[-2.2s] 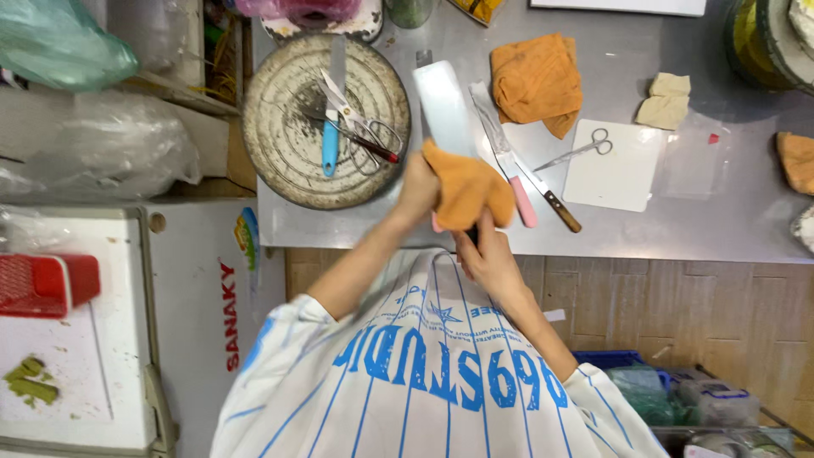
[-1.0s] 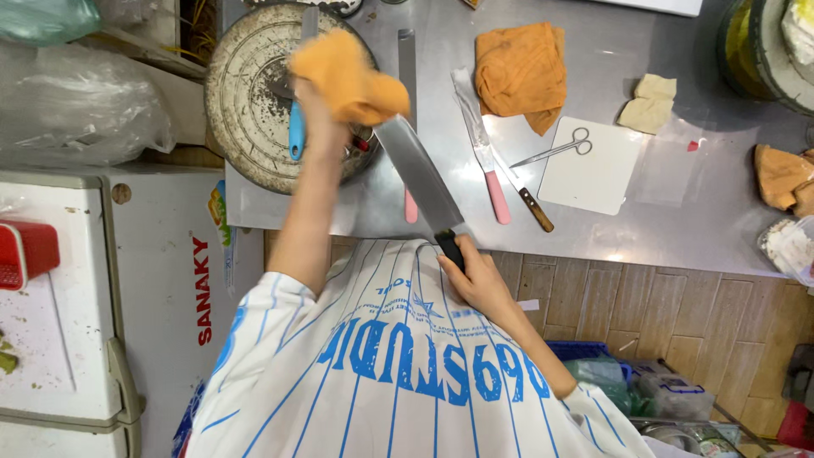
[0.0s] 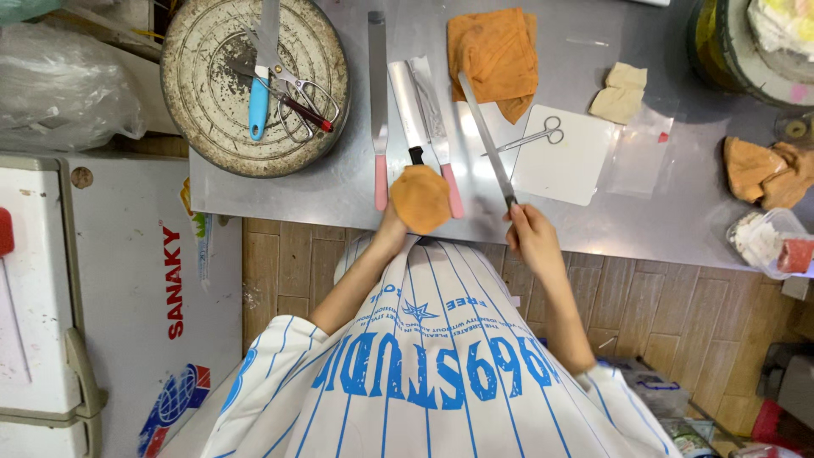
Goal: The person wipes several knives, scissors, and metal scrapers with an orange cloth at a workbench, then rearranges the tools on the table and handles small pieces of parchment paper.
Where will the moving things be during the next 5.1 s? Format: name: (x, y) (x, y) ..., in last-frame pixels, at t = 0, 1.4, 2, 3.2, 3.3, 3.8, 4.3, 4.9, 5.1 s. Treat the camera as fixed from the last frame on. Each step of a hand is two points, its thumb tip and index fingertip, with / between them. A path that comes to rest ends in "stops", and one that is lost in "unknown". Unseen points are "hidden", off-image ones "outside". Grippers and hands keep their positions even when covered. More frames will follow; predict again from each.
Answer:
light orange cloth: (420, 198) (415, 168) (413, 144) (342, 191) (353, 193) (409, 184) (463, 181) (440, 174) (446, 168)
long knife with wooden handle: (490, 146) (380, 109) (391, 97) (415, 138) stops
slim steel scissors: (529, 137) (529, 137) (529, 137) (513, 137) (508, 137) (498, 170) (482, 204) (474, 176) (460, 164)
left hand: (415, 191)/(421, 179) (420, 156)/(412, 125) (421, 138)/(407, 95) (339, 177)/(345, 158) (348, 176)/(355, 157) (402, 168)/(415, 159) (457, 179)/(457, 155) (449, 170)/(437, 140) (444, 162)/(438, 140)
right hand: (513, 212)/(506, 222) (444, 203)/(447, 198) (439, 178)/(437, 181) (533, 139)/(524, 126) (532, 131)/(526, 118) (508, 201)/(485, 167) (535, 238)/(453, 217) (454, 213)/(485, 161) (460, 211)/(467, 168)

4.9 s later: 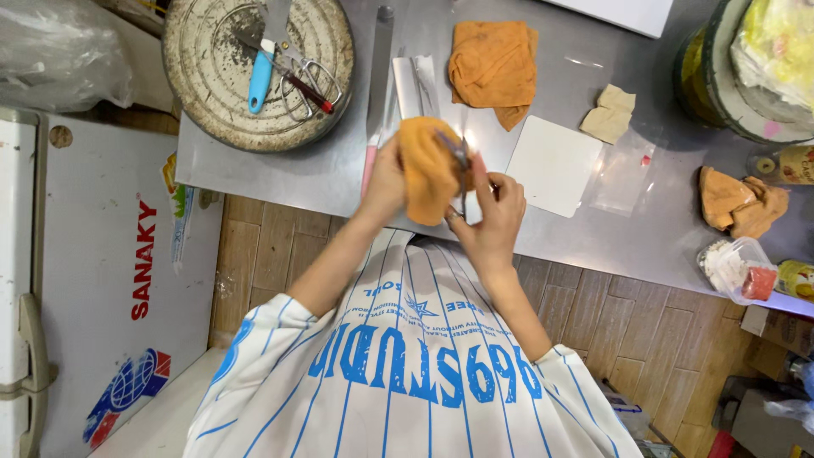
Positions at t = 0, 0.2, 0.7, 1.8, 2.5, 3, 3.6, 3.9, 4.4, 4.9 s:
light orange cloth: (430, 167) (436, 163) (381, 144) (420, 162) (381, 130) (446, 181) (310, 143) (341, 151) (367, 180) (453, 163)
slim steel scissors: (463, 172) (450, 160) (490, 174) (443, 191) (451, 198) (451, 204) (446, 200) (402, 154) (417, 126) (417, 126)
white square scraper: (555, 167) (555, 167) (555, 167) (555, 167) (555, 167) (555, 167) (555, 167) (555, 167) (552, 169) (490, 157)
left hand: (439, 164)/(431, 134) (436, 156)/(431, 134) (387, 141)/(386, 121) (420, 176)/(418, 148) (385, 127)/(372, 104) (434, 192)/(430, 158) (305, 146)/(290, 111) (352, 190)/(345, 151) (375, 201)/(375, 162) (472, 205)/(471, 182)
right hand: (440, 208)/(474, 157) (446, 207)/(457, 164) (463, 213)/(501, 171) (420, 240)/(449, 176) (417, 252)/(458, 182) (520, 235)/(399, 236) (434, 234)/(437, 190) (401, 191)/(417, 161) (543, 191)/(593, 194) (476, 197)/(485, 163)

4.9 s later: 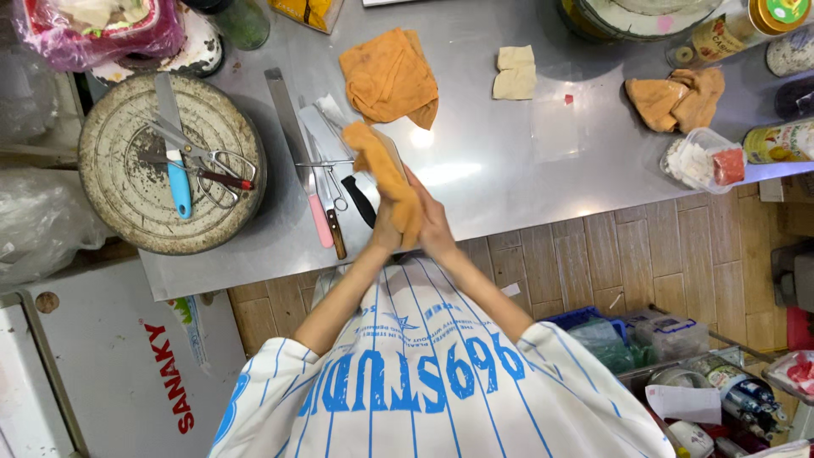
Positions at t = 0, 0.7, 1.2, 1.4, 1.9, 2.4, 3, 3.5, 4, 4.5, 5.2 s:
light orange cloth: (385, 178) (315, 201) (309, 188) (321, 175) (333, 177) (370, 193) (362, 205) (441, 152) (620, 93) (550, 199) (497, 186)
crumpled dark orange rag: (674, 99) (674, 99) (674, 99) (674, 99) (674, 99) (674, 99) (674, 99) (674, 99) (674, 99) (674, 99) (612, 114)
white square scraper: (398, 165) (632, 24) outside stops
beige parchment paper: (514, 73) (514, 73) (503, 67) (452, 92) (471, 136) (488, 175) stops
clear plastic scraper with red sticker: (555, 126) (555, 126) (555, 126) (555, 126) (555, 126) (545, 127) (570, 89) hidden hidden hidden hidden
clear plastic tub of white and red cream: (703, 163) (703, 163) (703, 163) (703, 163) (703, 163) (703, 163) (703, 163) (703, 163) (703, 163) (731, 136) (731, 130)
left hand: (417, 208)/(410, 188) (319, 194)/(313, 174) (319, 184)/(306, 165) (331, 171)/(318, 152) (350, 169)/(336, 144) (404, 207)/(383, 159) (384, 204)/(354, 164) (464, 148)/(443, 95) (611, 129)/(650, 85) (540, 203)/(541, 196) (497, 196)/(498, 181)
right hand: (409, 203)/(405, 168) (659, 25)/outside (474, 84)/(491, 50) (429, 121)/(440, 82) (504, 260)/(482, 250) (528, 138)/(560, 126) (545, 101)/(548, 92) (709, 8)/outside (664, 221)/(666, 214) (699, 155)/(699, 157) (604, 122)/(629, 92)

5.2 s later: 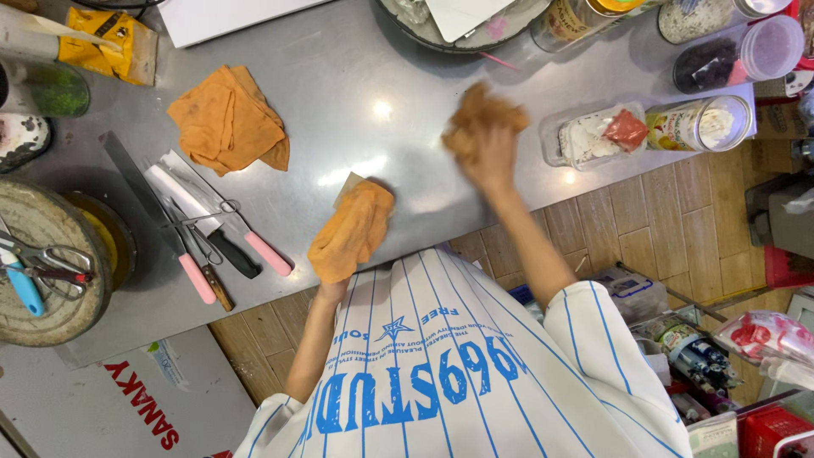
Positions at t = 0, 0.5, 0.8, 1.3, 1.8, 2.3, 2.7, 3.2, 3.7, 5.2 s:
light orange cloth: (351, 230) (333, 213) (287, 167) (286, 165) (271, 167) (283, 166) (285, 161) (285, 161) (285, 161) (312, 183)
crumpled dark orange rag: (482, 122) (491, 102) (448, 218) (519, 129) (401, 232) (373, 190) (480, 202) (452, 88) (375, 88) (361, 230)
beige parchment paper: (352, 190) (332, 179) (274, 138) (267, 135) (258, 136) (273, 133) (292, 149) (316, 169) hidden hidden
left hand: (340, 250)/(348, 228) (302, 211)/(324, 194) (257, 179)/(279, 154) (255, 173)/(283, 149) (236, 176)/(265, 151) (250, 174)/(274, 151) (222, 125)/(214, 96) (445, 219)/(452, 187) (471, 234)/(474, 187) (301, 191)/(273, 168)
right hand: (456, 146)/(469, 115) (484, 107)/(502, 86) (448, 230)/(446, 211) (512, 151)/(525, 125) (398, 247)/(390, 226) (376, 205)/(376, 194) (480, 224)/(482, 195) (448, 108)/(459, 75) (380, 99)/(371, 74) (360, 253)/(364, 211)

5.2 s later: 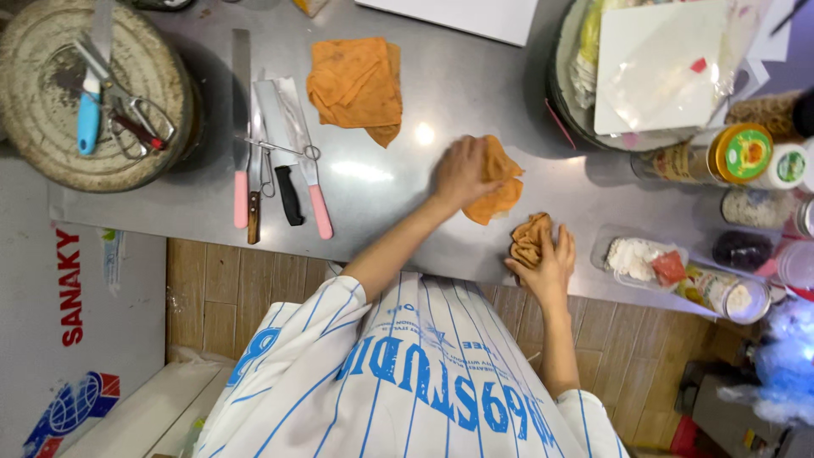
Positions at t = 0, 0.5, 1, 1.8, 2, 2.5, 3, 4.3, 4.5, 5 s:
light orange cloth: (492, 181) (475, 146) (467, 180) (425, 73) (425, 73) (430, 66) (344, 77) (387, 88) (478, 74) (480, 92)
stained folded orange cloth: (356, 87) (356, 87) (356, 87) (356, 87) (356, 87) (424, 88) (343, 71) (409, 96) (500, 94) (409, 157)
crumpled dark orange rag: (530, 242) (598, 239) (598, 239) (598, 239) (598, 239) (598, 239) (614, 212) (451, 219) (526, 278) (525, 276)
beige parchment paper: hidden (482, 185) (500, 175) (535, 156) (535, 156) (706, 85) (669, 76) stops
left hand: (496, 184)/(484, 154) (463, 155)/(466, 122) (375, 112)/(447, 112) (423, 90)/(416, 21) (435, 125)/(445, 61) (418, 86)/(435, 50) (360, 97)/(342, 64) (379, 121)/(368, 80) (486, 113)/(480, 59) (375, 20)/outside
right hand: (513, 260)/(545, 227) (486, 182)/(492, 150) (523, 189)/(539, 150) (513, 179)/(541, 151) (539, 198)/(572, 175) (696, 107)/(732, 85) (561, 240)/(597, 220) (452, 246)/(442, 243) (508, 305)/(505, 300) (523, 295)/(521, 285)

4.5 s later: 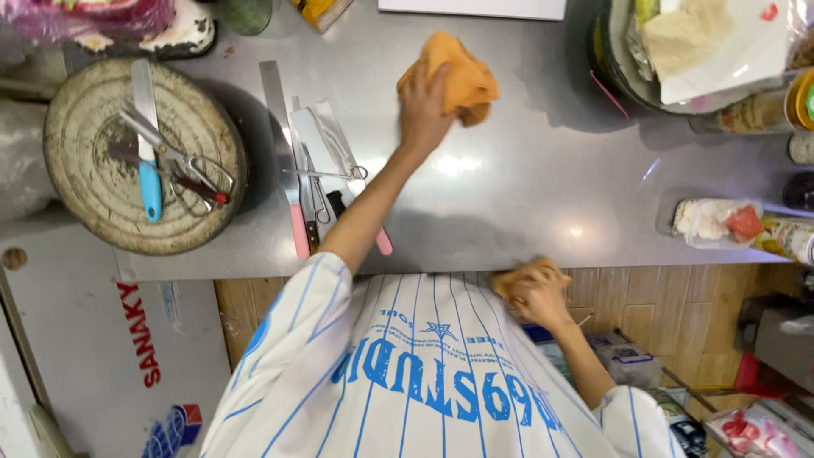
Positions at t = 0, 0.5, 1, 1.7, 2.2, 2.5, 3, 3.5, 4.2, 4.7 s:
light orange cloth: (449, 78) (455, 94) (455, 94) (455, 94) (385, 116) (384, 124) (346, 163) (377, 195) (364, 200) (333, 150)
stained folded orange cloth: (473, 99) (391, 169) stops
crumpled dark orange rag: (528, 280) (526, 283) (489, 202) (482, 245) (505, 265) stops
long spatula with pink handle: (351, 176) (351, 176) (351, 176) (351, 176) (351, 176) (302, 183) (492, 271) (360, 138) (394, 186) (346, 204)
yellow packet: (323, 11) outside (226, 100) stops
left hand: (462, 119)/(447, 67) (336, 40)/(331, 10) (345, 183)/(306, 151) (362, 177)/(352, 186) (354, 148)/(351, 159) (324, 137)/(340, 133) (354, 184)/(349, 149) (359, 200)/(357, 181) (354, 247)/(349, 195) (323, 179)/(316, 157)
right hand: (517, 303)/(513, 298) (530, 292)/(526, 282) (491, 208)/(502, 188) (480, 222)/(487, 205) (332, 282)/(332, 265) (335, 256)/(340, 236) (502, 344)/(497, 333) (365, 251)/(357, 275) (387, 277)/(370, 295) (356, 295)/(345, 306)

